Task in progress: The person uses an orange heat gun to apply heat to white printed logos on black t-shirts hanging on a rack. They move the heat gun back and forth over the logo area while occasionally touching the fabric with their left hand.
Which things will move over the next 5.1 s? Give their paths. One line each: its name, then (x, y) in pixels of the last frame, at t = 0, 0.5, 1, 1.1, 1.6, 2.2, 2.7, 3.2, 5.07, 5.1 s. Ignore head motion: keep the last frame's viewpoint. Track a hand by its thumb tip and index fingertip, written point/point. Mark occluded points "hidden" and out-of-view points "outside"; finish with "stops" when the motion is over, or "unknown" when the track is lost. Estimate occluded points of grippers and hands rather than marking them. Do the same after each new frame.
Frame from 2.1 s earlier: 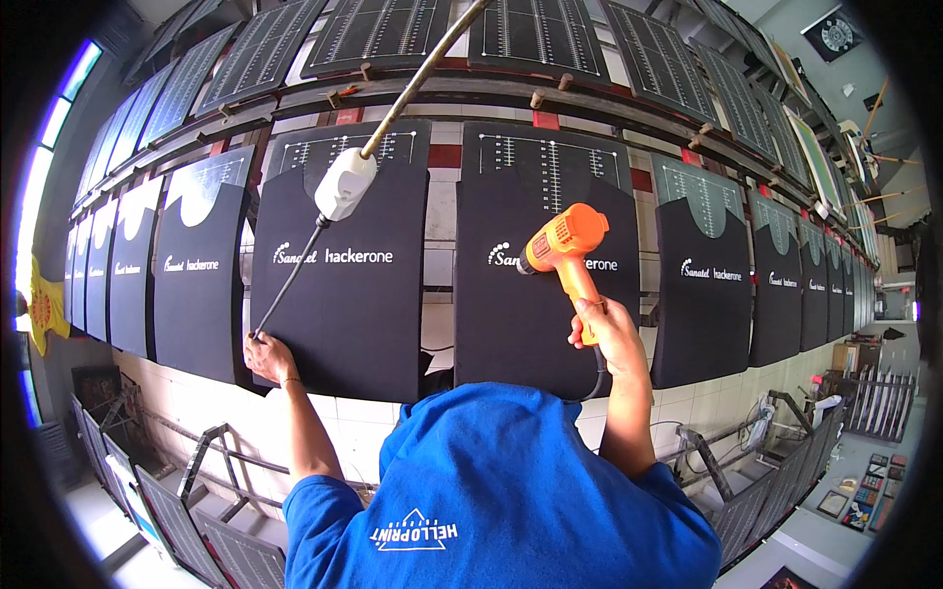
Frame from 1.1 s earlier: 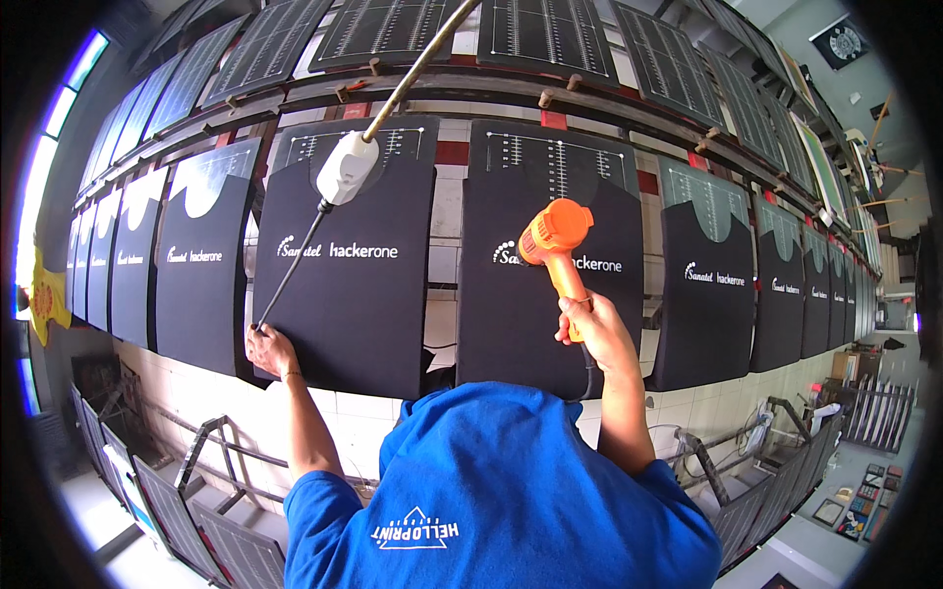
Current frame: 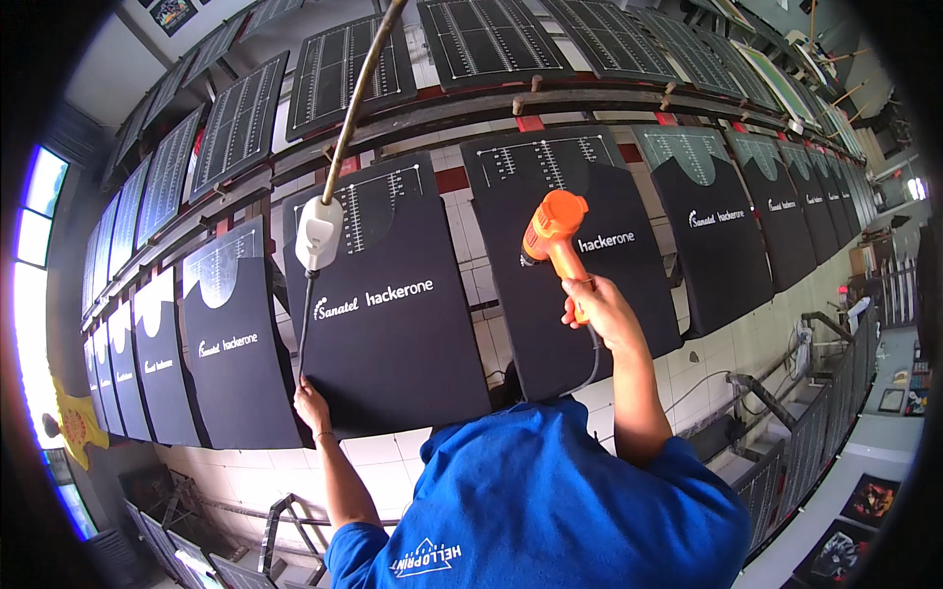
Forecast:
orange heat gun: (557, 236) (552, 234) (565, 226) (563, 227) (553, 229) (552, 245) (545, 254) (408, 281) (429, 282) (425, 283)
power cord with white socket: (318, 233) (349, 207) (358, 198) (341, 202) (360, 204) (351, 199) (293, 325) (114, 390) (143, 307) (143, 307)
left hand: (302, 375)/(305, 387) (303, 372)/(301, 375) (303, 372)/(298, 374) (303, 372)/(298, 374) (302, 371)/(299, 374) (304, 368)/(301, 372) (298, 435)/(297, 435) (215, 457)/(223, 461) (225, 422)/(216, 426) (226, 422)/(216, 426)
right hand: (569, 280)/(567, 291) (564, 275)/(563, 288) (569, 268)/(567, 280) (571, 268)/(569, 279) (562, 273)/(561, 284) (563, 288)/(561, 298) (550, 301)/(549, 309) (420, 324)/(424, 332) (433, 326)/(437, 330) (431, 326)/(436, 331)

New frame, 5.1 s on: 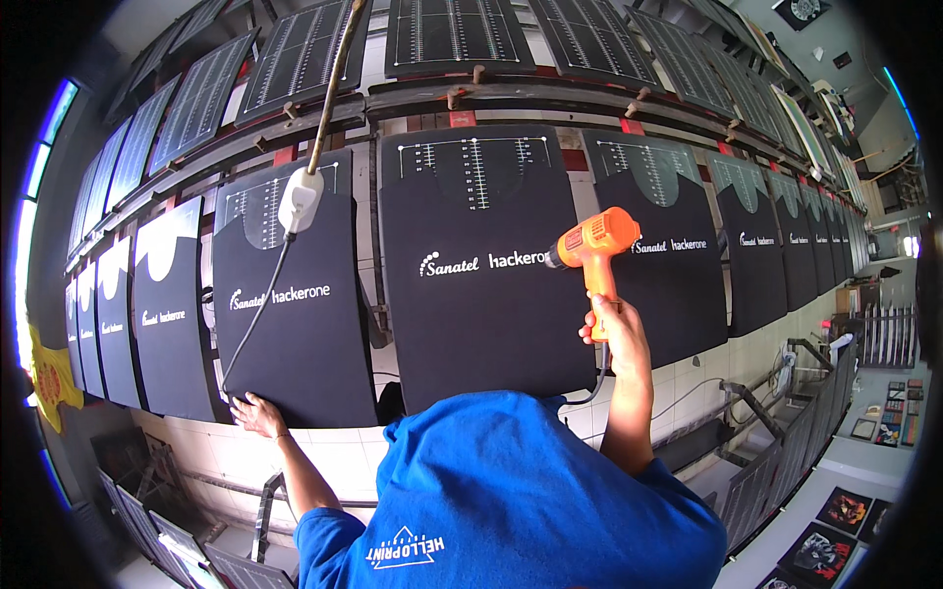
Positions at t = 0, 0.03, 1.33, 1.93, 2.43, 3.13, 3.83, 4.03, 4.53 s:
orange heat gun: (595, 252) (592, 252) (565, 249) (555, 245) (554, 239) (539, 244) (523, 252) (520, 250) (518, 238)
left hand: (245, 393)/(231, 398) (246, 393)/(231, 397) (396, 465)/(394, 450) (409, 477)/(400, 434) (416, 478)/(402, 437) unknown
right hand: (601, 294)/(590, 299) (599, 294)/(590, 300) (579, 292)/(574, 304) (568, 292)/(565, 301) (565, 285)/(561, 295) (545, 291)/(542, 303) (530, 300)/(528, 309) (528, 300)/(526, 309) (521, 286)/(521, 294)

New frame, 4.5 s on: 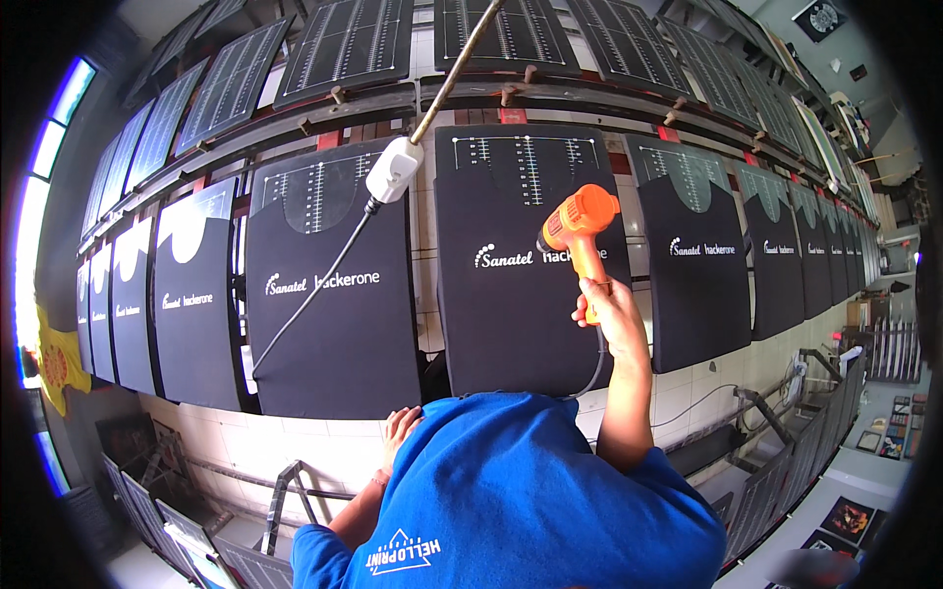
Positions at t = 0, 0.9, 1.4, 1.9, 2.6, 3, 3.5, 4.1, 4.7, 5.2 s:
orange heat gun: (581, 233) (564, 239) (559, 247) (544, 245) (527, 245) (519, 245) (504, 245) (493, 246) (497, 238) (519, 230)
right hand: (584, 279)/(580, 287) (570, 288)/(568, 297) (574, 294)/(571, 304) (560, 294)/(558, 302) (541, 295)/(541, 303) (529, 296)/(529, 304) (511, 299)/(515, 309) (503, 299)/(506, 307) (505, 290)/(509, 299) (522, 278)/(523, 289)

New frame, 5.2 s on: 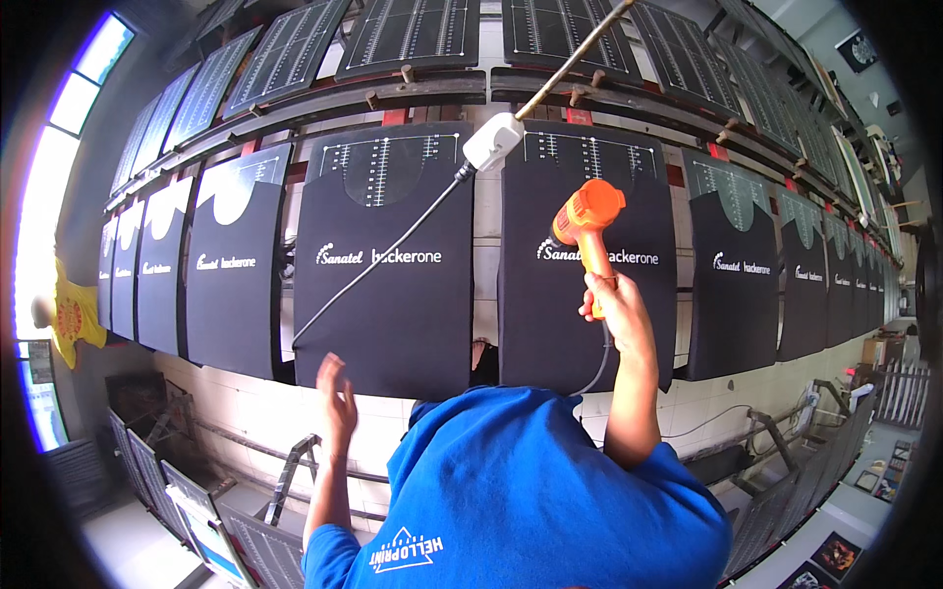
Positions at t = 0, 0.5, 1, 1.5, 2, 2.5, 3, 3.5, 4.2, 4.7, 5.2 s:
orange heat gun: (589, 227) (591, 228) (421, 266) (435, 248) (435, 246) (432, 254) (424, 249) (405, 248) (397, 244) (387, 244) (379, 235)
power cord with white socket: (492, 141) (401, 172) (112, 249) (156, 232) (173, 180) (183, 168) stops
left hand: (344, 382)/(340, 363) (279, 361)/(278, 361) (166, 360)/(164, 361) (180, 328)/(179, 326) (195, 323)/(187, 317) (221, 330)/(211, 329) stops
right hand: (590, 273)/(587, 284) (586, 274)/(583, 286) (438, 312)/(432, 315) (432, 294)/(437, 305) (431, 294)/(436, 307) (432, 303)/(437, 314) (420, 300)/(428, 310) (407, 297)/(415, 307) (400, 296)/(409, 303) (389, 296)/(398, 305) (380, 286)/(389, 294)

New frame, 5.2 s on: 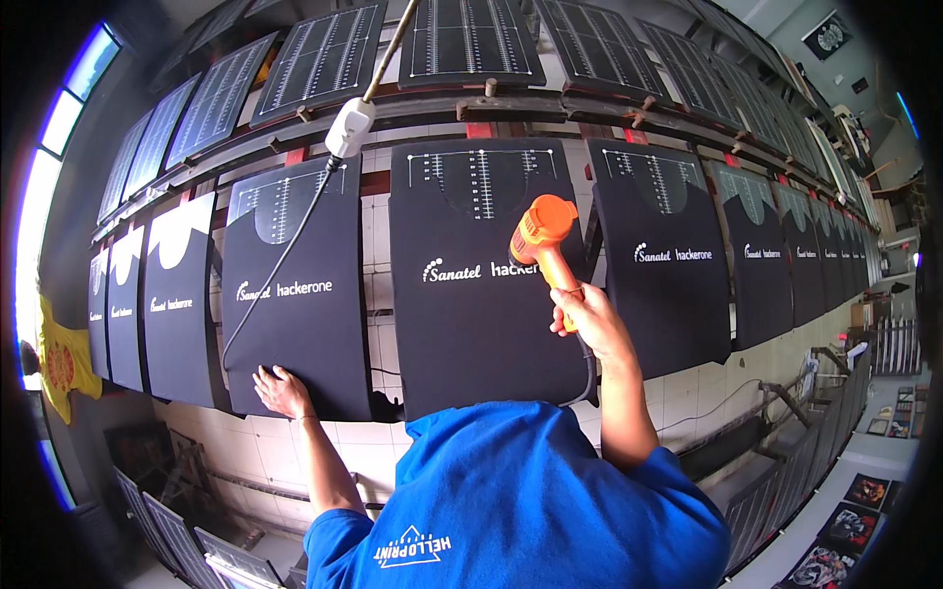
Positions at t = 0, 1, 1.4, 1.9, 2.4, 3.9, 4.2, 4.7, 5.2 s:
orange heat gun: (544, 241) (523, 255) (514, 255) (505, 248) (493, 253) (471, 256) (471, 255) (446, 260) (446, 260)
power cord with white socket: (349, 128) (349, 128) (355, 130) (359, 130) (355, 132) (364, 139) (371, 129) (347, 118) (368, 148)
left hand: (274, 367)/(258, 368) (257, 366)/(232, 370) (241, 359)/(220, 361) (242, 360)/(224, 362) (243, 360)/(223, 363) (248, 359)/(224, 362) (253, 355)/(226, 357) (255, 363)/(238, 367) (256, 362)/(242, 368)
right hand: (556, 290)/(553, 299) (533, 302)/(533, 311) (523, 304)/(524, 312) (516, 294)/(516, 301) (508, 301)/(510, 309) (492, 303)/(493, 309) (486, 305)/(490, 314) (460, 310)/(464, 321) (449, 310)/(454, 320)

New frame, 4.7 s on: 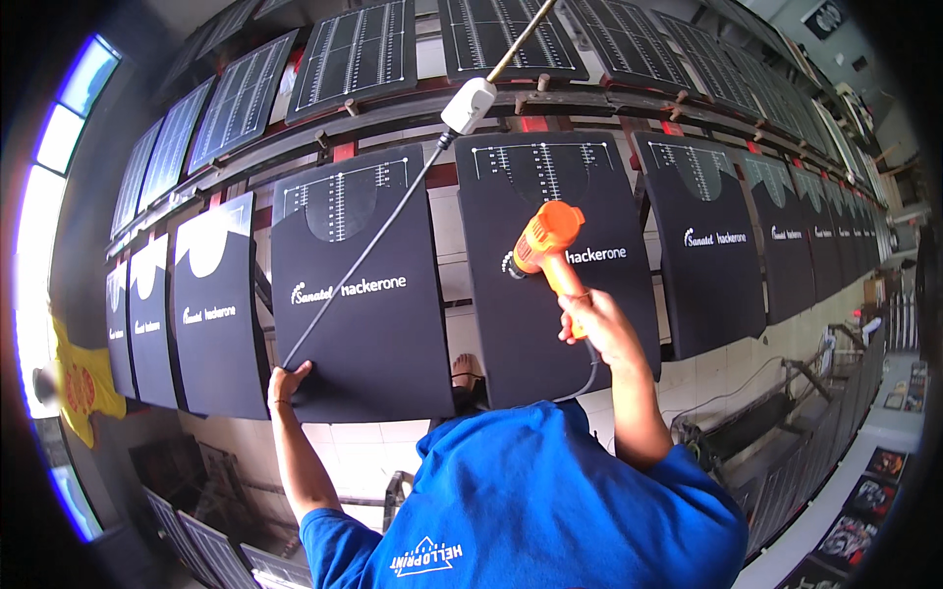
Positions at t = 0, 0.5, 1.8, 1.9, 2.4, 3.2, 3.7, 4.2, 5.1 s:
orange heat gun: (547, 249) (547, 249) (525, 251) (524, 251) (533, 236) (538, 239) (357, 296) (472, 333) (449, 383)
power cord with white socket: (469, 106) (527, 136) (520, 130) (514, 122) (502, 111) (286, 186) (154, 209) (232, 261) (214, 197)
left hand: (310, 365)/(288, 371) (313, 363)/(294, 371) (313, 364)/(292, 375) (313, 364)/(294, 374) (313, 364)/(293, 374) (247, 419)/(262, 430) (189, 403)/(202, 412) (189, 373)/(193, 379) (201, 363)/(191, 370)
right hand: (565, 296)/(563, 306) (554, 296)/(554, 306) (538, 302)/(540, 311) (536, 302)/(539, 310) (543, 284)/(544, 293) (542, 279)/(540, 288) (375, 346)/(379, 347) (451, 387)/(468, 371) (414, 443)/(433, 414)

